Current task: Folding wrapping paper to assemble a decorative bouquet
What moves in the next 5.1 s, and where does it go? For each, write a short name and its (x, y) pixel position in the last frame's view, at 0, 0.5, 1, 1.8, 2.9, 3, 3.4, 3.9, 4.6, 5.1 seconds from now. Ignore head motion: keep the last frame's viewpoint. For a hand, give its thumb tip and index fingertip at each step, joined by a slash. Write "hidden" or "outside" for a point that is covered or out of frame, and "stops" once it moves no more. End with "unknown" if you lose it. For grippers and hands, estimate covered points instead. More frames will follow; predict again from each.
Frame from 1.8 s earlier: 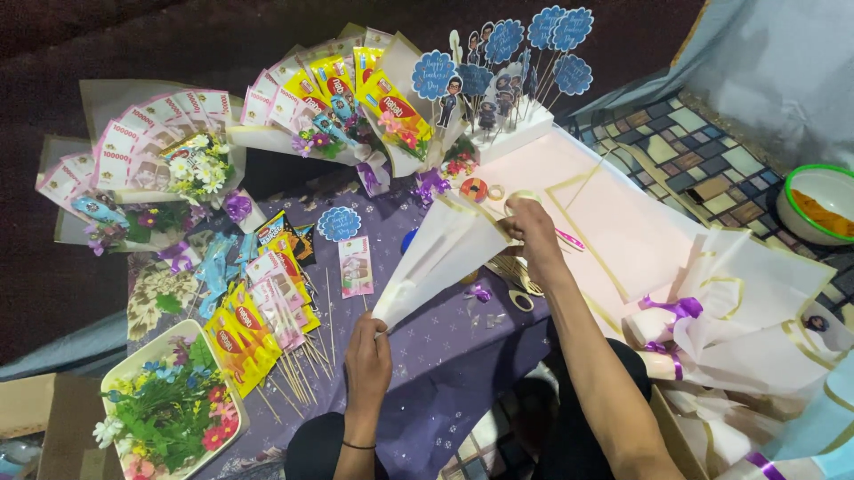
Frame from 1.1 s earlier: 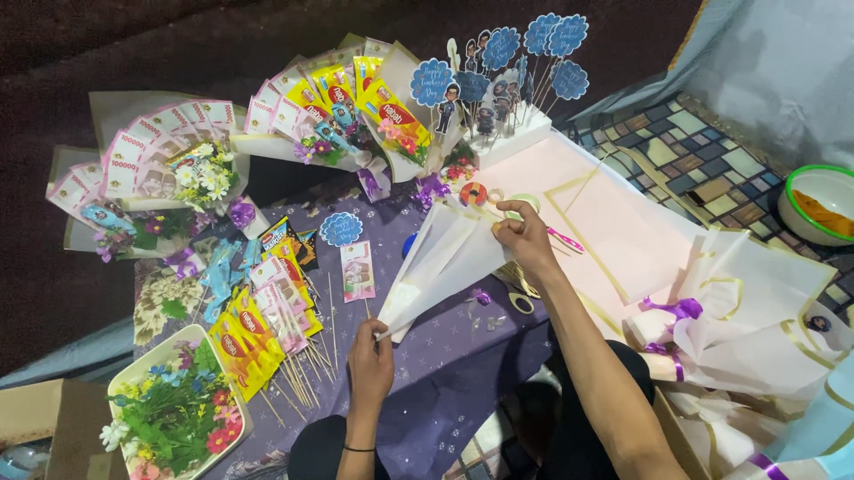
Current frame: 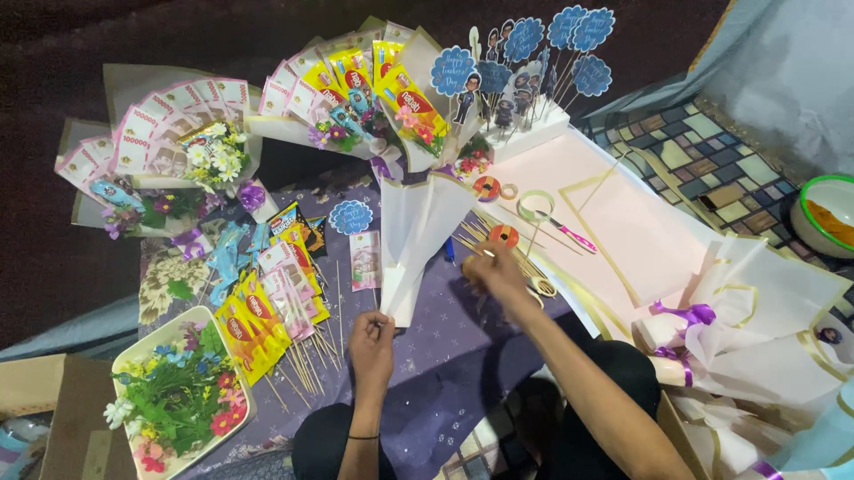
translucent white gold-edged wrapping paper cone: (415, 240) (423, 241) (425, 241) (426, 241) (425, 244) (421, 244) (435, 244) (423, 243) (407, 246) (416, 246)
left hand: (392, 326)/(387, 321) (400, 329)/(397, 324) (395, 330)/(393, 320) (408, 327)/(396, 319) (400, 323)/(395, 321) (406, 324)/(390, 310) (407, 326)/(396, 315) stops
right hand: (464, 261)/(472, 247) (420, 321)/(418, 312) (421, 322)/(420, 313) (422, 322)/(419, 315) (419, 324)/(417, 295) (419, 325)/(417, 296) (420, 319)/(415, 294) (426, 306)/(413, 299) (428, 306)/(427, 309) (432, 308)/(427, 299)

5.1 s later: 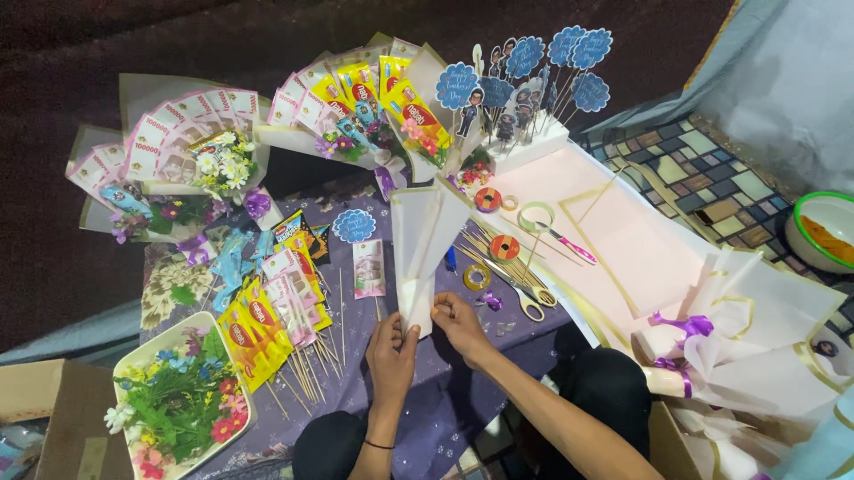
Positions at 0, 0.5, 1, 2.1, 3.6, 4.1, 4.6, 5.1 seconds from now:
translucent white gold-edged wrapping paper cone: (420, 253) (406, 256) (415, 255) (424, 259) (416, 264) (441, 261) (434, 259) (431, 263)
left hand: (417, 330)/(403, 316) (418, 334)/(390, 303) (418, 334)/(396, 303) (424, 340)/(411, 305) (417, 335)/(401, 313) stops
right hand: (435, 315)/(430, 305) (434, 316)/(430, 309) (433, 314)/(424, 300) (440, 314)/(429, 301) (431, 311)/(417, 307) (458, 276)/(458, 253) (423, 316)/(432, 288) (427, 326)/(423, 313)

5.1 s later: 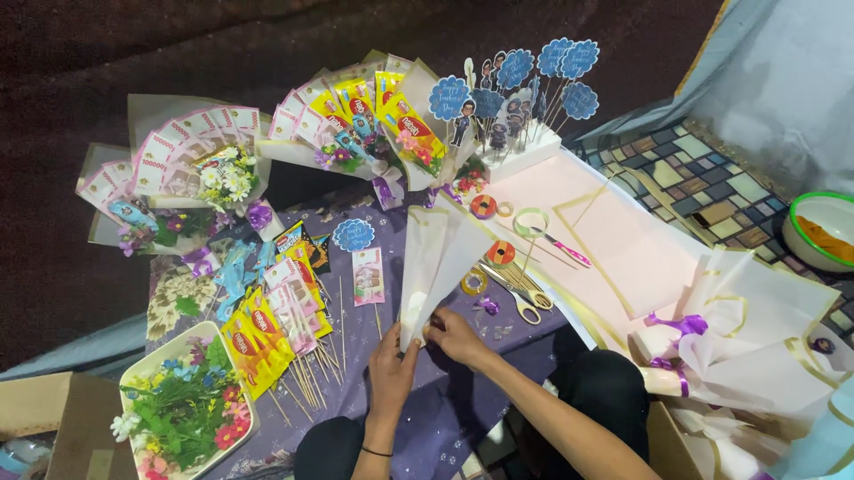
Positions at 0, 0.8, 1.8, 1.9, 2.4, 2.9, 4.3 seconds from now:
translucent white gold-edged wrapping paper cone: (431, 269) (460, 270) (448, 271) (447, 271) (436, 266) (404, 276) (398, 268)
left hand: (416, 343)/(402, 324) (413, 346)/(388, 313) (407, 347)/(397, 326) (406, 348)/(396, 325) (397, 344)/(385, 318) (383, 345)/(370, 324) (384, 340)/(367, 320)
right hand: (428, 332)/(424, 320) (495, 223)/(492, 221) (487, 232)/(477, 208) (482, 229)/(482, 196) (474, 242)/(480, 197) (488, 219)/(475, 186) (415, 255)/(424, 275)

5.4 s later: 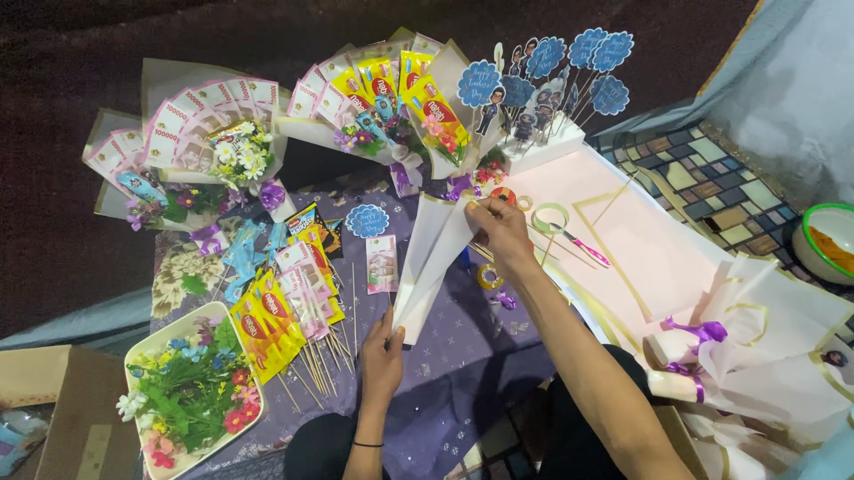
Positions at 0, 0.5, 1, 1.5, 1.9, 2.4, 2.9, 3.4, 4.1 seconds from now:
translucent white gold-edged wrapping paper cone: (430, 263) (439, 272) (449, 270) (443, 264) (432, 263) (434, 260) (426, 257) (398, 244) (414, 245)
left hand: (400, 332)/(392, 310) (411, 339)/(404, 317) (415, 341)/(410, 325) (393, 327)/(394, 319) (391, 327)/(390, 321) (389, 326)/(388, 319) (387, 326)/(384, 318) (376, 325)/(371, 318) (402, 328)/(395, 305)
right hand: (471, 208)/(469, 213) (471, 209)/(469, 206) (482, 204)/(481, 202) (484, 203)/(485, 202) (478, 209)/(478, 209) (486, 210)/(488, 197) (487, 196)/(489, 185) (415, 291)/(421, 275) (420, 306)/(418, 290)

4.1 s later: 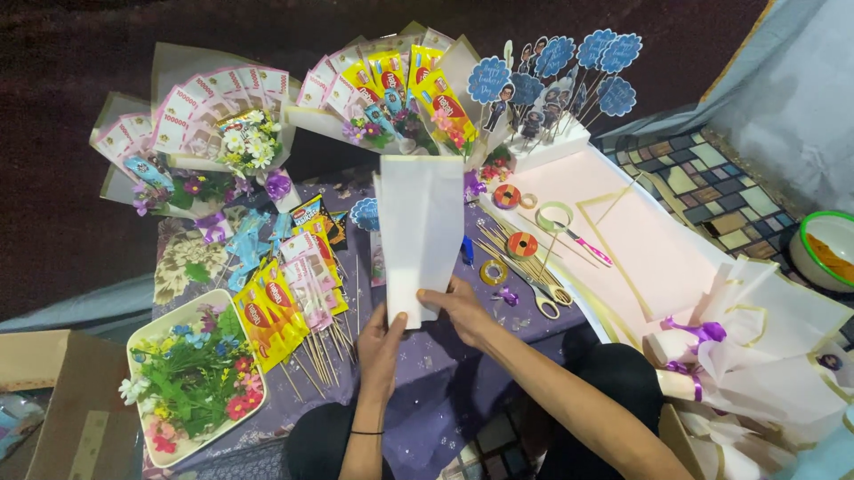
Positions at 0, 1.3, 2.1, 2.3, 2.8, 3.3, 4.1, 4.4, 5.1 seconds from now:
translucent white gold-edged wrapping paper cone: (419, 237) (359, 270) (389, 247) (388, 255) (412, 272) (450, 293) (378, 249) (367, 250) (409, 261)
left hand: (406, 319)/(398, 297) (407, 327)/(388, 305) (411, 322)/(392, 290) (411, 320)/(394, 295) (420, 341)/(411, 303) (420, 357)/(418, 321) (381, 316)/(388, 296) (376, 318)/(388, 301) (394, 323)/(387, 307)
right hand: (423, 298)/(422, 282) (406, 309)/(415, 299) (425, 297)/(425, 290) (422, 305)/(422, 297) (444, 217)/(447, 161) (466, 229)/(466, 223) (420, 317)/(412, 303) (409, 319)/(407, 308) (406, 337)/(405, 306)

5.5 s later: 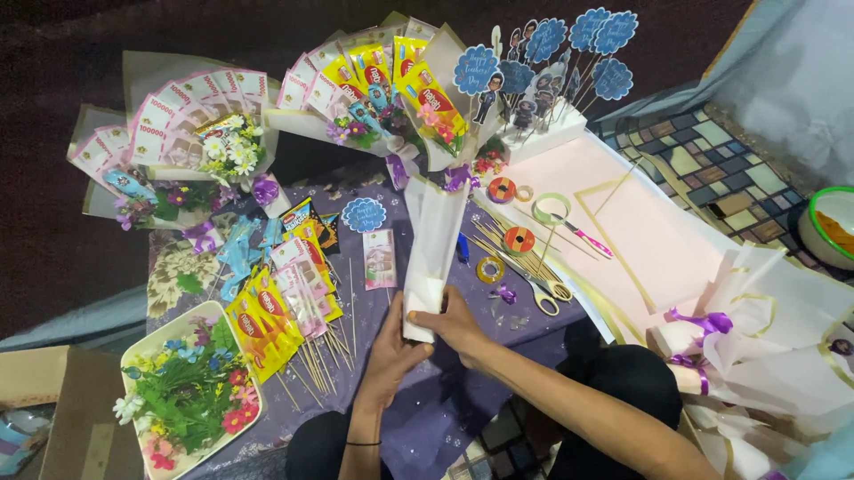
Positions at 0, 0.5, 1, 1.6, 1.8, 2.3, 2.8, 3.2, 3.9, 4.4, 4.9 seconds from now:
translucent white gold-edged wrapping paper cone: (430, 256) (433, 258) (453, 268) (459, 277) (459, 273) (365, 250) (359, 261) (361, 262) (367, 258) (376, 253) (387, 253)
left hand: (428, 353)/(405, 296) (418, 343)/(403, 298) (403, 347)/(406, 306) (401, 347)/(401, 309) (404, 346)/(407, 312) (408, 334)/(395, 294) (404, 330)/(405, 305) (384, 321)/(400, 313) (398, 327)/(396, 306) (397, 328)/(409, 334) (390, 328)/(405, 336)
right hand: (416, 319)/(430, 294) (412, 322)/(430, 302) (501, 216)/(495, 200) (495, 220)/(494, 216) (495, 211)/(491, 207) (425, 309)/(424, 308) (413, 332)/(424, 317) (415, 330)/(423, 316) (416, 327)/(421, 310) (420, 322)/(432, 314) (425, 317)/(435, 309)

